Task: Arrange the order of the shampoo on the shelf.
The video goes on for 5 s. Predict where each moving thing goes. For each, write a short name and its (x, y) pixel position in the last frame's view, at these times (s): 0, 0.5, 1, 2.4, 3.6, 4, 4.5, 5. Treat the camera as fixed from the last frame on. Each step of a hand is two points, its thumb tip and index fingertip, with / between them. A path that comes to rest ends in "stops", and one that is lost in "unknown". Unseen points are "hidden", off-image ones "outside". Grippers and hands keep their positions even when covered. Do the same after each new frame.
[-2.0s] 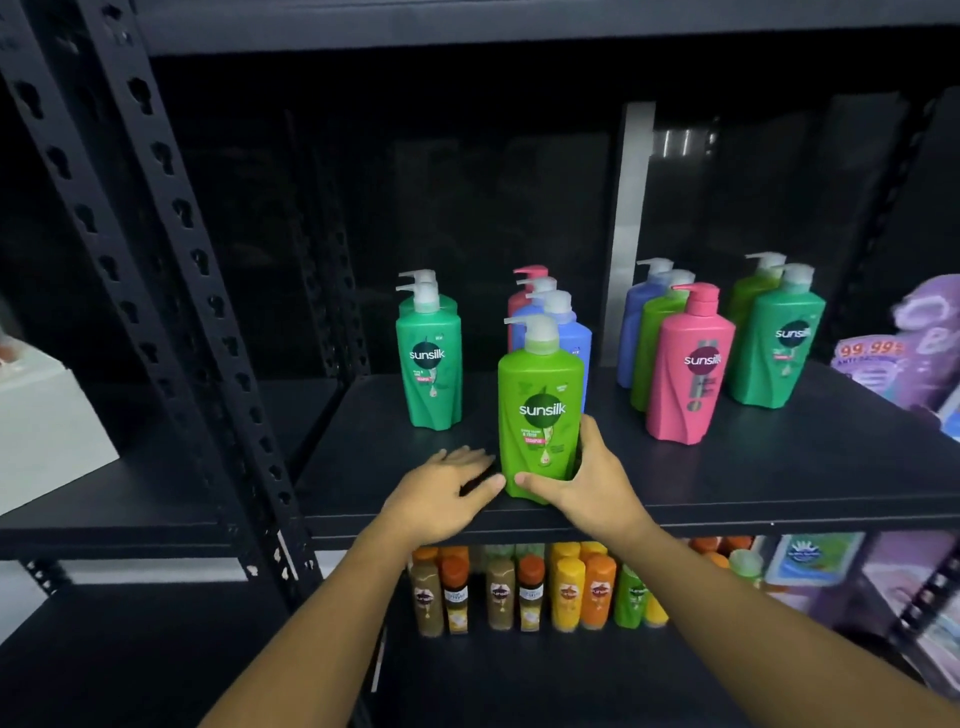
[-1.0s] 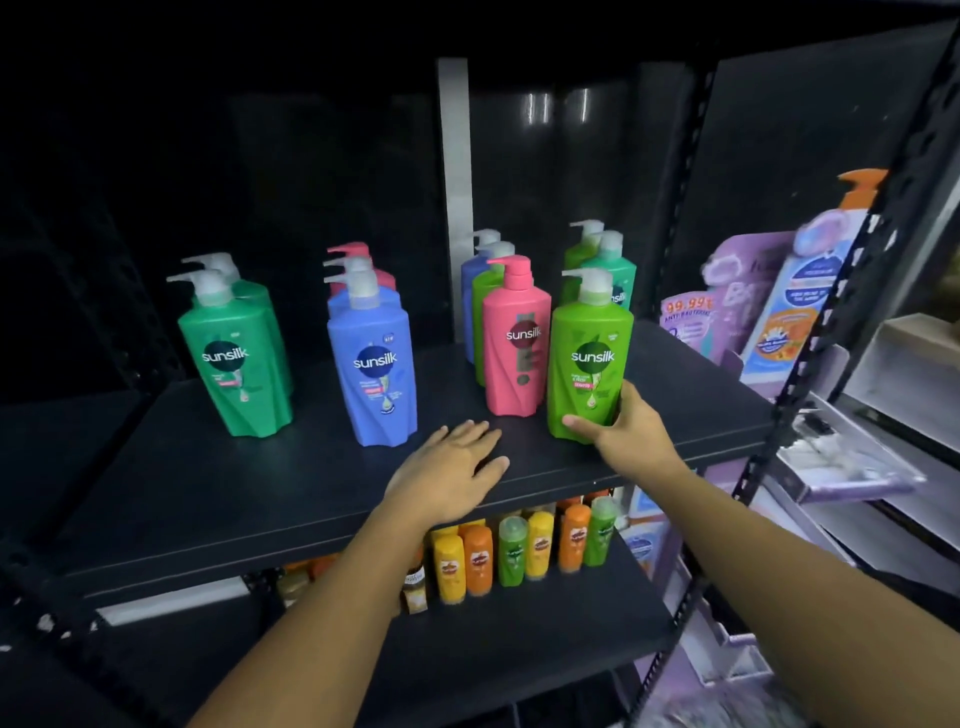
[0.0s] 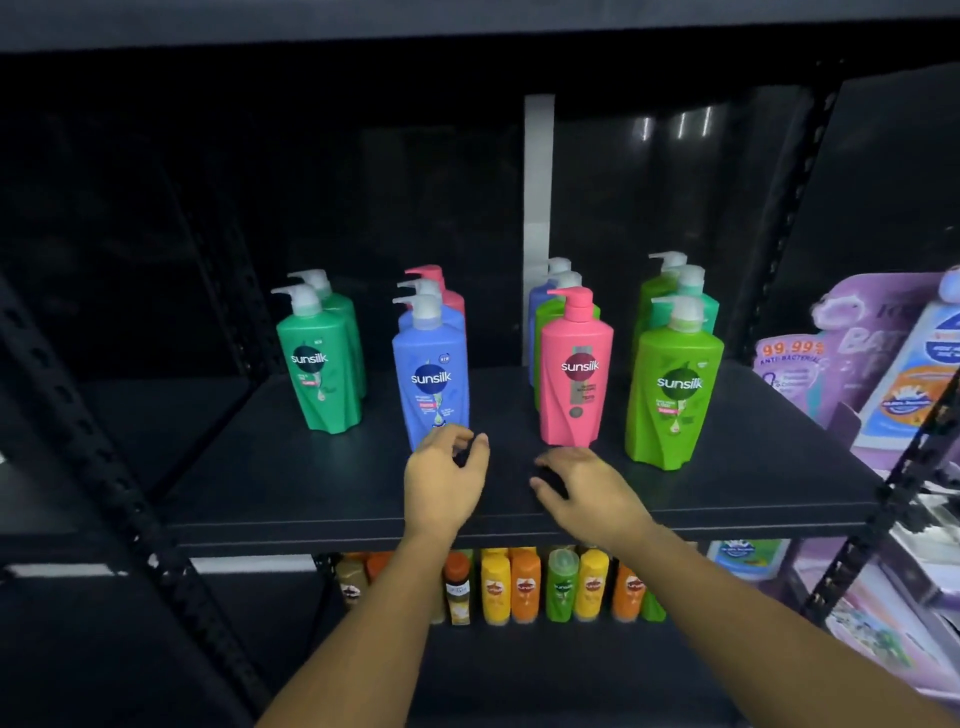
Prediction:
blue Sunsilk pump bottle: (432, 378) (433, 385) (508, 407) (658, 395) (745, 401) stops
blue Sunsilk pump bottle: (408, 320) (408, 320) (408, 320) (408, 320) (429, 360) (432, 357) (472, 399) (587, 427)
left hand: (480, 437)/(473, 441) (453, 420)/(410, 398) (482, 437)/(488, 417) (519, 479)/(526, 452) (458, 416)/(422, 401) (457, 394)/(418, 373) (482, 447)/(462, 410) (523, 485)/(534, 460)
right hand: (534, 478)/(536, 460) (525, 475)/(529, 450) (507, 479)/(553, 399) (615, 444)/(677, 432) (548, 483)/(564, 455) (548, 483)/(563, 461) (541, 478)/(555, 450) (553, 482)/(601, 449)

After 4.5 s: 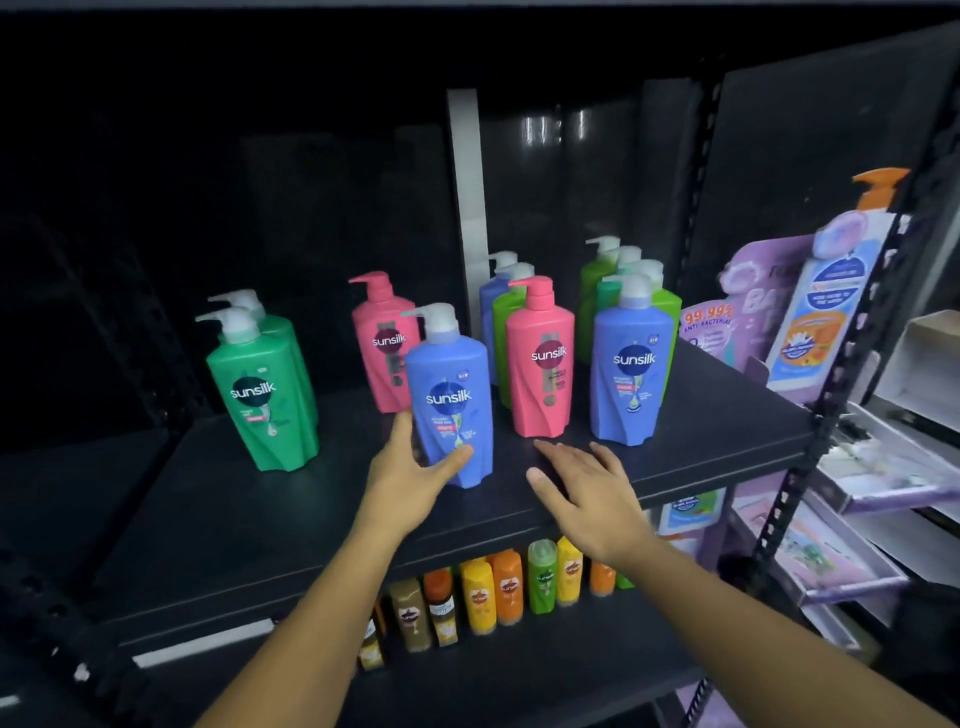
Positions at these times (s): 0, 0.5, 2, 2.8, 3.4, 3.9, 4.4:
blue Sunsilk pump bottle: (450, 404) (576, 415) (631, 373) stops
pink Sunsilk pump bottle: (540, 366) (540, 366) (540, 366) (540, 366) (534, 367) (426, 391) (395, 375)
left hand: (469, 451)/(439, 417) (515, 482)/(518, 455) (537, 463)/(528, 437) (538, 415)/(506, 389) (547, 406)/(511, 382) (440, 429)/(405, 401) (406, 413)/(375, 386)
right hand: (535, 471)/(538, 441) (549, 472)/(587, 430) (608, 433)/(651, 406) (555, 472)/(561, 438) (558, 473)/(562, 442) (477, 471)/(487, 437) (472, 471)/(479, 434)

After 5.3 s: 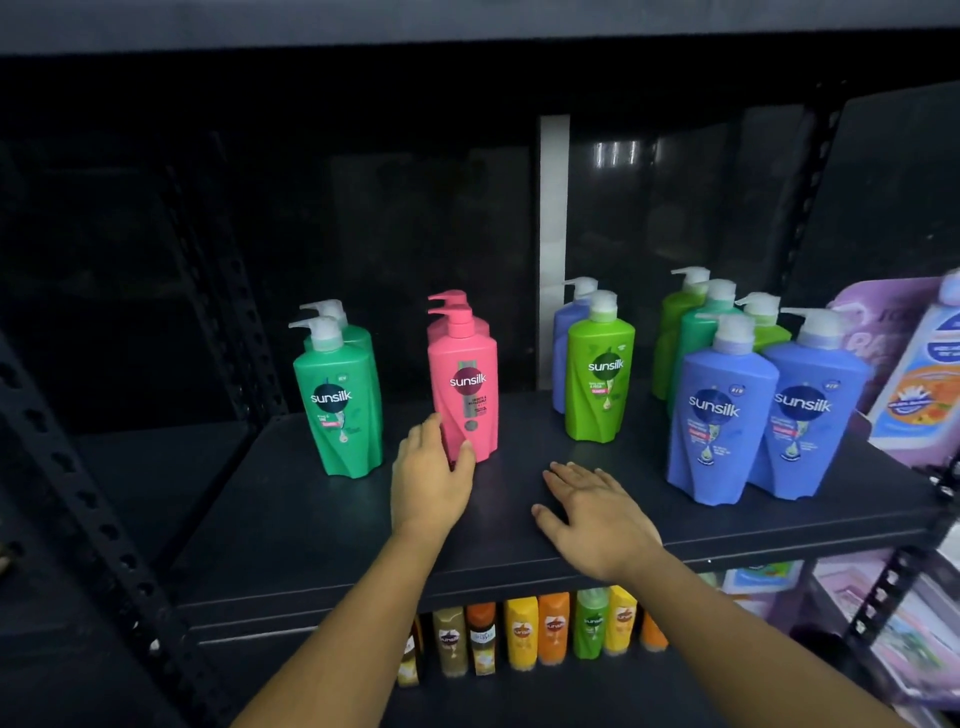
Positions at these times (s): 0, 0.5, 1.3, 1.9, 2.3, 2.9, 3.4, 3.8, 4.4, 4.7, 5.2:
blue Sunsilk pump bottle: (720, 420) (720, 420) (720, 420) (720, 420) (720, 420) (665, 402) (613, 379) (607, 376) stops
lime green Sunsilk pump bottle: (598, 375) (598, 375) (609, 364) (630, 401) (626, 417) (584, 415) (580, 382) (592, 373) stops
left hand: (465, 445)/(442, 420) (551, 511)/(543, 474) (620, 410)/(579, 395) (620, 457)/(595, 421) (617, 464)/(589, 423) (571, 457)/(544, 424) (548, 445)/(523, 409) (548, 445)/(521, 405) (550, 444)/(524, 406) (550, 449)/(523, 408) (558, 459)/(525, 412)
right hand: (536, 501)/(545, 463) (578, 499)/(585, 462) (587, 498)/(587, 458) (599, 482)/(650, 413) (668, 475)/(702, 437) (646, 445)/(703, 407) (609, 424)/(633, 381) (607, 427)/(632, 381) (605, 428)/(629, 388) (606, 425)/(630, 387) (602, 429)/(626, 403)

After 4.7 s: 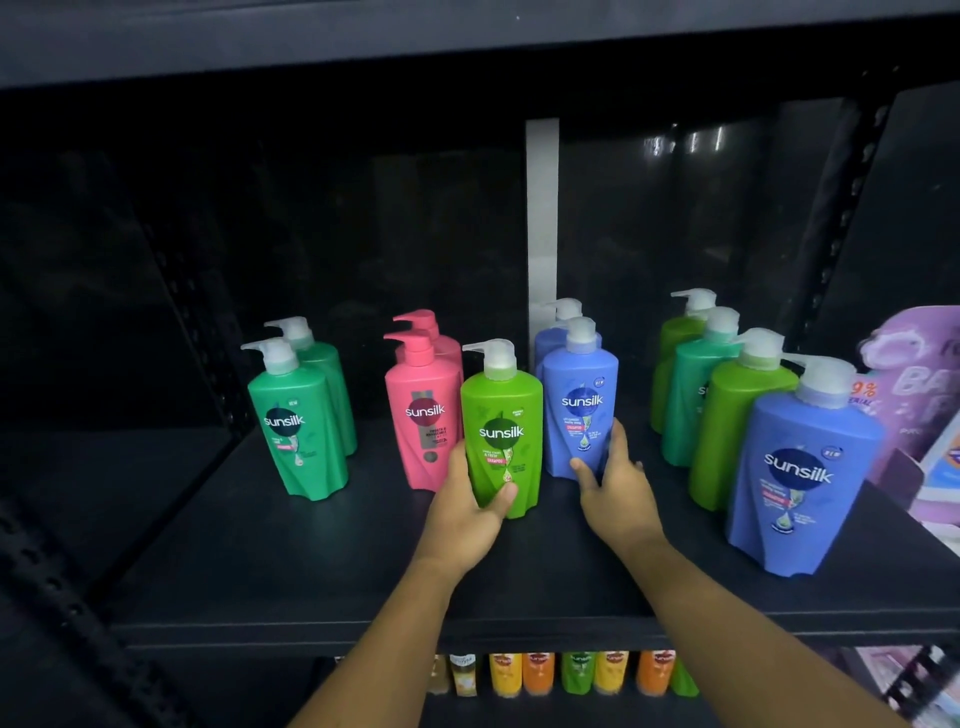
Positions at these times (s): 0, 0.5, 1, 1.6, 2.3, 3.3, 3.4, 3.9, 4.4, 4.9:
lime green Sunsilk pump bottle: (729, 426) (729, 426) (729, 426) (729, 426) (729, 426) (729, 426) (729, 426) (729, 426) (769, 426) (669, 406)
blue Sunsilk pump bottle: (799, 477) (799, 477) (799, 477) (792, 477) (606, 450) (598, 440) stops
blue Sunsilk pump bottle: (579, 407) (578, 406) (558, 374) stops
lime green Sunsilk pump bottle: (502, 437) (500, 435) (516, 438) (520, 441) (502, 434) (517, 454) (524, 466) (636, 480) (672, 464) (668, 468)
left hand: (512, 489)/(487, 441) (519, 501)/(489, 445) (543, 512)/(505, 460) (544, 513)/(509, 460) (515, 498)/(482, 445) (535, 529)/(500, 469) (543, 545)/(506, 481) (665, 581)/(627, 503) (714, 551)/(671, 482) (709, 550)/(668, 487)
right hand: (582, 463)/(615, 422) (575, 469)/(608, 439) (703, 542)/(714, 509) (744, 524)/(822, 485) (589, 506)/(622, 456) (583, 502)/(618, 456) (586, 496)/(620, 452) (736, 489)/(779, 471) (763, 460)/(747, 444) (736, 410)/(757, 376)

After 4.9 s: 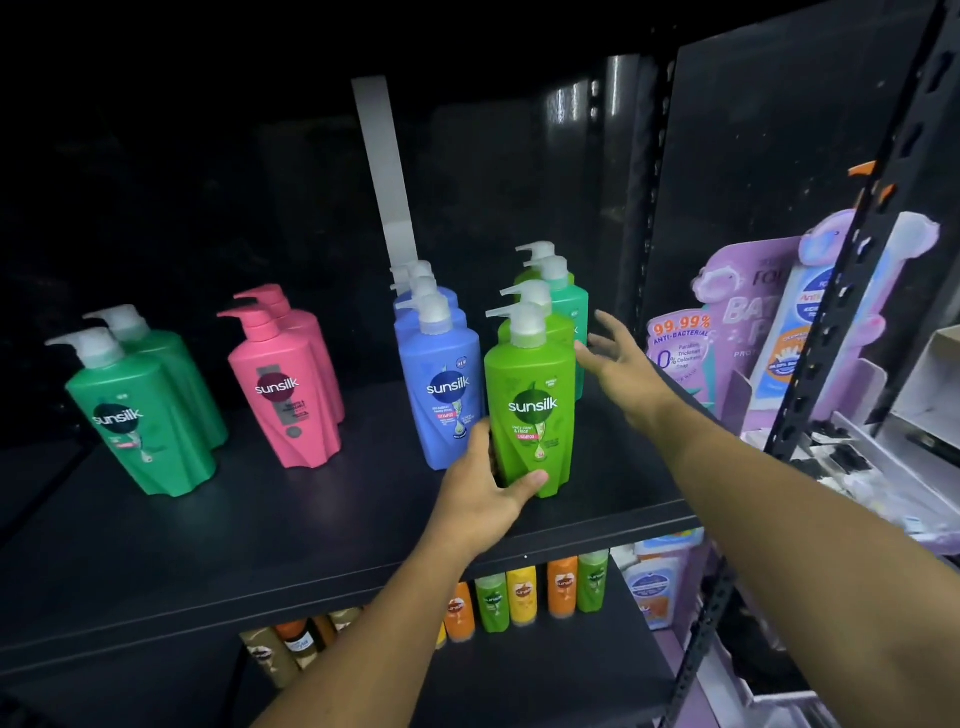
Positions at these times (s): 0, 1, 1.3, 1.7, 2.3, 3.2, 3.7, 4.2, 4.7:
teal green Sunsilk pump bottle: (571, 312) (642, 402) (628, 434) (548, 457) (308, 475) (141, 457) (139, 454) (131, 454) (121, 456)
left hand: (546, 475)/(513, 426) (544, 477)/(513, 421) (554, 467)/(511, 413) (489, 497)/(488, 468) (239, 554)/(246, 518) (142, 571)/(119, 534) (140, 570)/(124, 532) (157, 529)/(52, 489) (163, 516)/(84, 482)
right hand: (572, 350)/(592, 317) (632, 407)/(650, 379) (622, 442)/(640, 403) (548, 469)/(563, 419) (311, 553)/(330, 489) (156, 528)/(167, 490) (152, 529)/(185, 495) (215, 568)/(228, 528) (215, 567)/(229, 527)

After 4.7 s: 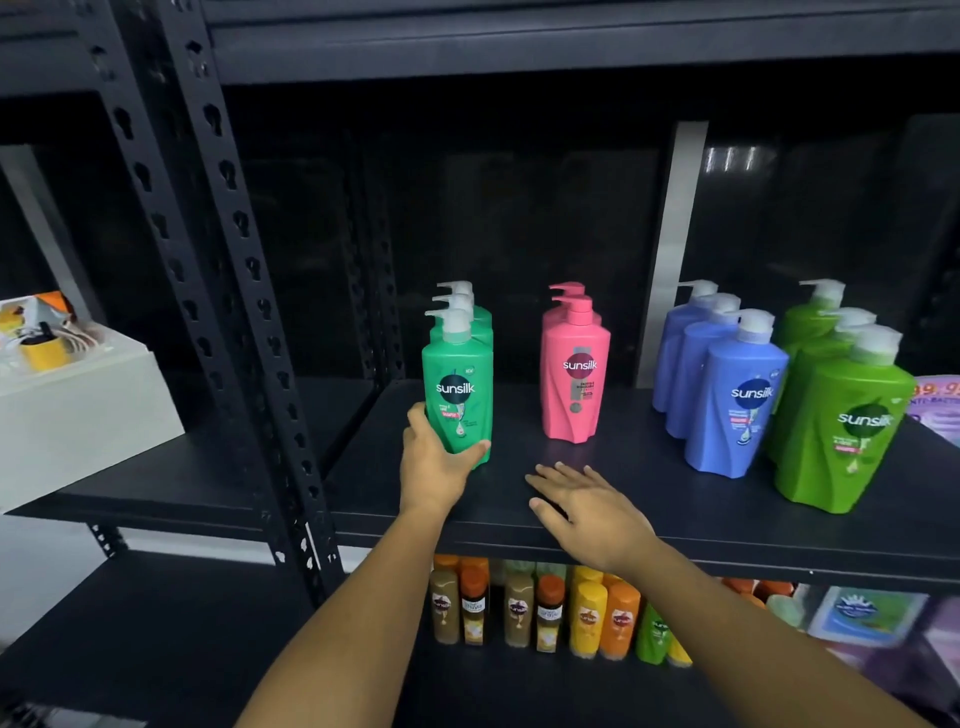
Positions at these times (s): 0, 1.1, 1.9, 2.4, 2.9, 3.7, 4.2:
lime green Sunsilk pump bottle: (807, 372) (807, 372) (807, 372) (887, 357) (922, 351) outside outside
lime green Sunsilk pump bottle: (845, 429) (845, 429) (824, 427) (814, 425) (814, 419) (819, 418) (849, 417)
left hand: (488, 448)/(434, 408) (747, 524)/(737, 500) (856, 488)/(806, 431) (838, 480)/(803, 425) (834, 471)/(798, 419) (845, 467)/(801, 422) (823, 463)/(805, 425)
right hand: (537, 497)/(528, 472) (802, 526)/(807, 511) (872, 448)/(880, 420) (841, 438)/(848, 399) (853, 410)/(854, 379) (887, 415)/(865, 410) (853, 465)/(887, 419)

